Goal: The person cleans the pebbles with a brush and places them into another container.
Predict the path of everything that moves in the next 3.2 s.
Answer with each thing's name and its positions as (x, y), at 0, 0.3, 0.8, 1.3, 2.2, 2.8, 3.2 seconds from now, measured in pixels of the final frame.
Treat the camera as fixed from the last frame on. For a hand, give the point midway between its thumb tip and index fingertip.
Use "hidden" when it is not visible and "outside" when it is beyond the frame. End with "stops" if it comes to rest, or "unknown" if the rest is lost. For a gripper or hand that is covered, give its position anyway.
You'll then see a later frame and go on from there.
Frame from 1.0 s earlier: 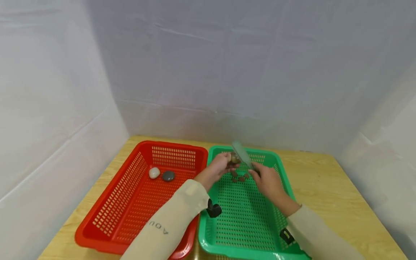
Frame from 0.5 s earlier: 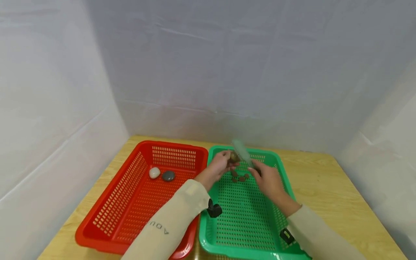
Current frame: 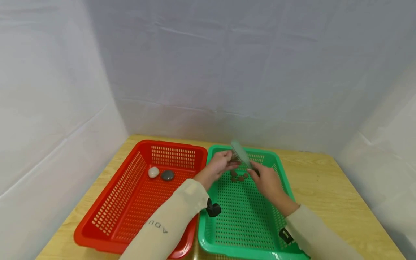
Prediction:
brown pebble: (234, 157) (235, 156) (232, 155) (232, 153) (231, 153) (228, 154) (228, 150)
left hand: (229, 151) (228, 151) (226, 149) (226, 148) (224, 148) (222, 146) (221, 144)

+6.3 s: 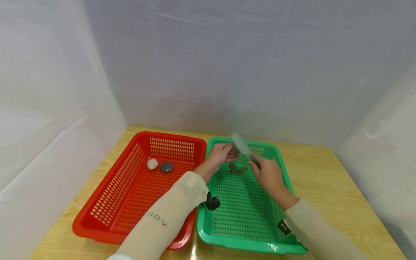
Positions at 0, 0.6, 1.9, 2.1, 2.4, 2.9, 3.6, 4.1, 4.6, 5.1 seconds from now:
brown pebble: (234, 148) (238, 151) (235, 147) (231, 144) (227, 142) (226, 144) (231, 144) (232, 144) (226, 141) (231, 142)
left hand: (230, 145) (231, 147) (228, 143) (223, 139) (217, 134) (218, 134) (224, 137) (225, 139) (219, 135) (222, 136)

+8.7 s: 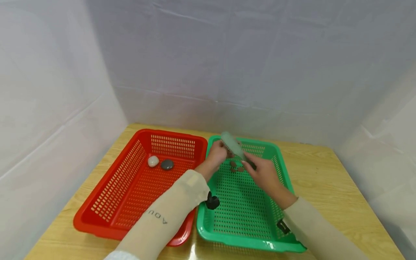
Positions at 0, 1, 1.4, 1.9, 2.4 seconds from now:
pale green brush: (236, 147) (251, 143) (240, 144) (240, 148) (249, 145)
brown pebble: (228, 148) (235, 145) (231, 146) (231, 147) (234, 141)
right hand: (236, 156) (246, 151) (239, 153) (238, 157) (246, 154)

